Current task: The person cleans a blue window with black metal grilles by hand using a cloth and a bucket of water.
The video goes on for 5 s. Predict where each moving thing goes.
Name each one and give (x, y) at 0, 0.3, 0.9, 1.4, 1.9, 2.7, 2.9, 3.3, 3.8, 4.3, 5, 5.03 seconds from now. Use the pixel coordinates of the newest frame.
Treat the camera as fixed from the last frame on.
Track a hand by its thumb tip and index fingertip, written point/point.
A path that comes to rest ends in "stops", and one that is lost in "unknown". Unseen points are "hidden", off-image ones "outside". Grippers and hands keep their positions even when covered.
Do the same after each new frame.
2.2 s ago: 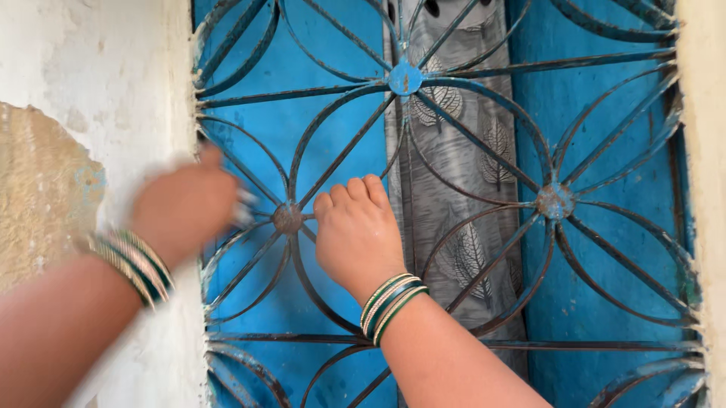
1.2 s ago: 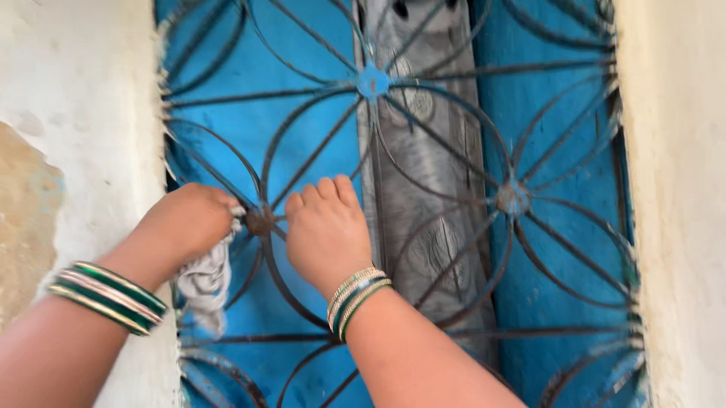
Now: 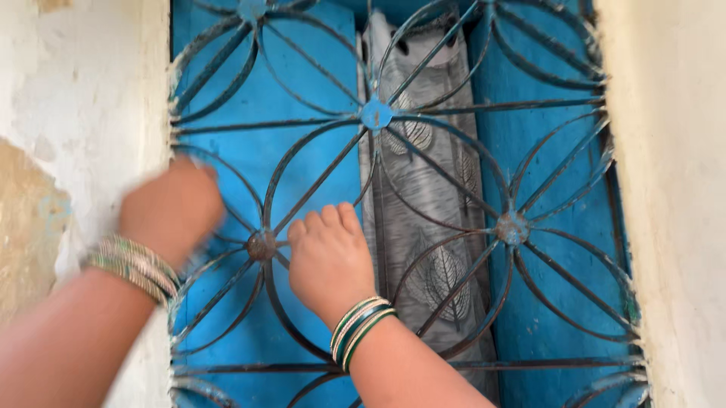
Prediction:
light grey cleaning cloth: (216, 215) (227, 241) (255, 198) (308, 151) (279, 157) outside outside outside outside outside outside outside
left hand: (199, 186)/(205, 183) (221, 201)/(228, 180) (248, 181)/(232, 160) (294, 160)/(296, 143) (269, 198)/(278, 169) outside outside outside outside outside outside outside
right hand: (302, 241)/(299, 237) (304, 243)/(303, 239) (304, 243)/(304, 239) (301, 251)/(305, 243) (302, 250)/(294, 227) outside outside outside (230, 379)/outside (205, 406)/outside outside outside

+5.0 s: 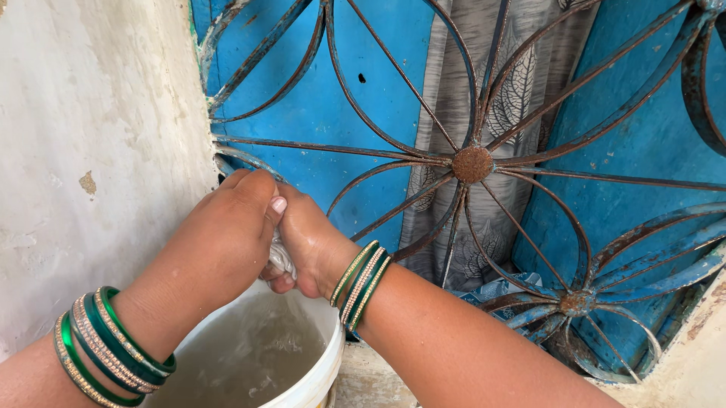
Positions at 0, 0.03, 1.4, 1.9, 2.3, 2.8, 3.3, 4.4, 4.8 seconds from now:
light grey cleaning cloth: (279, 257) (279, 258) (470, 123) outside outside outside outside outside outside
left hand: (278, 198)/(268, 206) (278, 199)/(269, 207) (401, 150)/(416, 102) outside outside unknown
right hand: (264, 180)/(245, 218) (263, 180)/(246, 219) (597, 107)/(610, 113) outside unknown

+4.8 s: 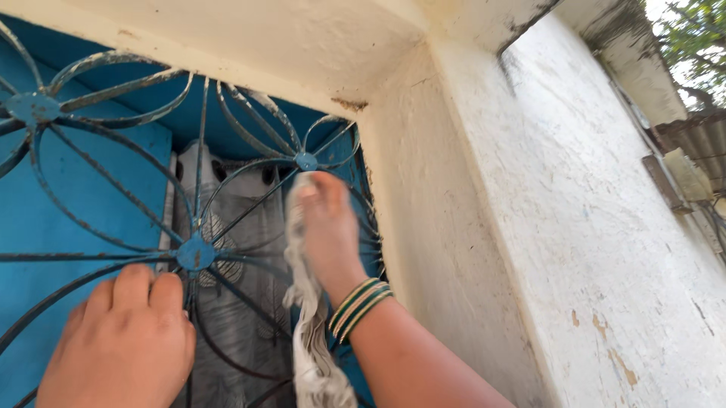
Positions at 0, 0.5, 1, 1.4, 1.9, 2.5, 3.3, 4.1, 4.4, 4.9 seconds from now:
light grey cleaning cloth: (306, 306) (288, 258) (286, 246) (272, 276) (346, 253) (334, 263) (352, 268) (343, 294) (332, 280) (322, 302)
left hand: (184, 318)/(165, 277) (235, 215)/(228, 189) (218, 222)/(232, 170) (223, 210)/(233, 164) (291, 231)/(293, 193) (298, 228)/(296, 188) (296, 226)/(289, 189) (295, 229)/(287, 191) (297, 229)/(289, 193) (294, 255)/(295, 215)
right hand: (306, 199)/(309, 181) (281, 193)/(264, 172) (279, 196)/(258, 183) (239, 230)/(222, 221) (335, 202)/(327, 186) (355, 206)/(353, 195) (358, 205)/(353, 199) (336, 218)/(334, 212) (315, 195)/(313, 182) (328, 248)/(318, 225)

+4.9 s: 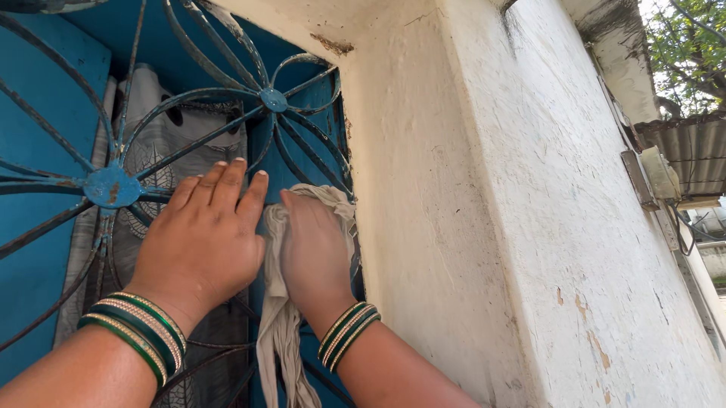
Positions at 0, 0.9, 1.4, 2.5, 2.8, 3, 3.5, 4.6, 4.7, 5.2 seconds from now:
light grey cleaning cloth: (279, 283) (259, 274) (319, 225) (300, 222) (321, 260) (324, 262) (325, 273) (324, 216) (308, 223) (292, 234)
left hand: (248, 220)/(256, 170) (231, 190)/(226, 140) (286, 161)/(286, 91) (231, 182)/(242, 120) (232, 186)/(244, 122) (239, 192)/(247, 132) (229, 188)/(233, 130) (209, 266)/(212, 191) (196, 260)/(202, 188) (172, 255)/(178, 190)
right hand: (295, 217)/(285, 187) (254, 186)/(243, 180) (316, 156)/(322, 122) (288, 153)/(291, 122) (308, 179)/(313, 169) (320, 207)/(320, 199) (305, 208)/(292, 187) (311, 223)/(301, 207) (297, 246)/(282, 228) (298, 262)/(278, 256)

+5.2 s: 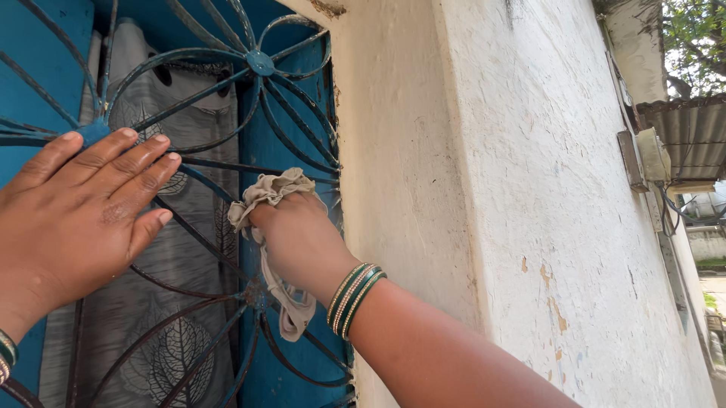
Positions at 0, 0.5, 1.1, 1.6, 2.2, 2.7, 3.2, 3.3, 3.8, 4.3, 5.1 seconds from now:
light grey cleaning cloth: (276, 198) (283, 232) (296, 275) (191, 237) (327, 311) (364, 237) (338, 253) (356, 219) (331, 281) (352, 241) (358, 245)
left hand: (161, 217)/(162, 156) (155, 215)/(167, 164) (179, 243)/(181, 181) (170, 237)/(167, 171) (227, 267)/(246, 214) (262, 279)/(274, 232) (259, 278)/(269, 232) (261, 276)/(270, 233) (253, 281)/(265, 235) (260, 279)/(268, 237) (265, 272)/(276, 236)
right hand: (281, 225)/(263, 219) (302, 233)/(287, 231) (299, 316)/(285, 291) (183, 293)/(168, 267) (297, 344)/(302, 291) (350, 252)/(340, 226) (320, 273)/(318, 257) (331, 250)/(329, 241) (314, 301)/(312, 293) (334, 263)/(330, 255) (342, 261)/(333, 239)

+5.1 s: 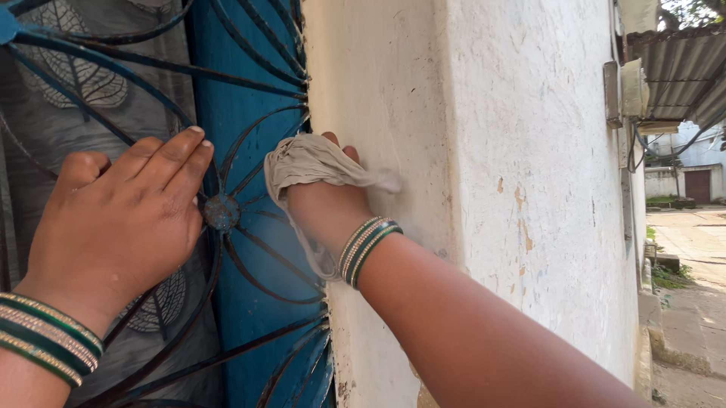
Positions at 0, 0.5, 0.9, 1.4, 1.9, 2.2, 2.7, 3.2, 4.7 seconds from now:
light grey cleaning cloth: (312, 167) (324, 258) (297, 210) (316, 211) (321, 224) (283, 251) (311, 268) (305, 255) (317, 304)
left hand: (184, 195)/(196, 148) (196, 187)/(207, 146) (193, 185)/(204, 144) (190, 188)/(200, 148) (191, 191)/(203, 153) (200, 192)/(199, 146) (212, 201)/(191, 155) (217, 205)/(198, 159) (234, 203)/(223, 165)
right hand: (293, 184)/(282, 158) (302, 256)/(300, 236) (266, 230)/(272, 228) (270, 221)/(281, 231) (290, 246)/(293, 231) (235, 263)/(248, 246) (274, 283)/(277, 264) (295, 286)/(298, 288) (282, 319)/(266, 301)

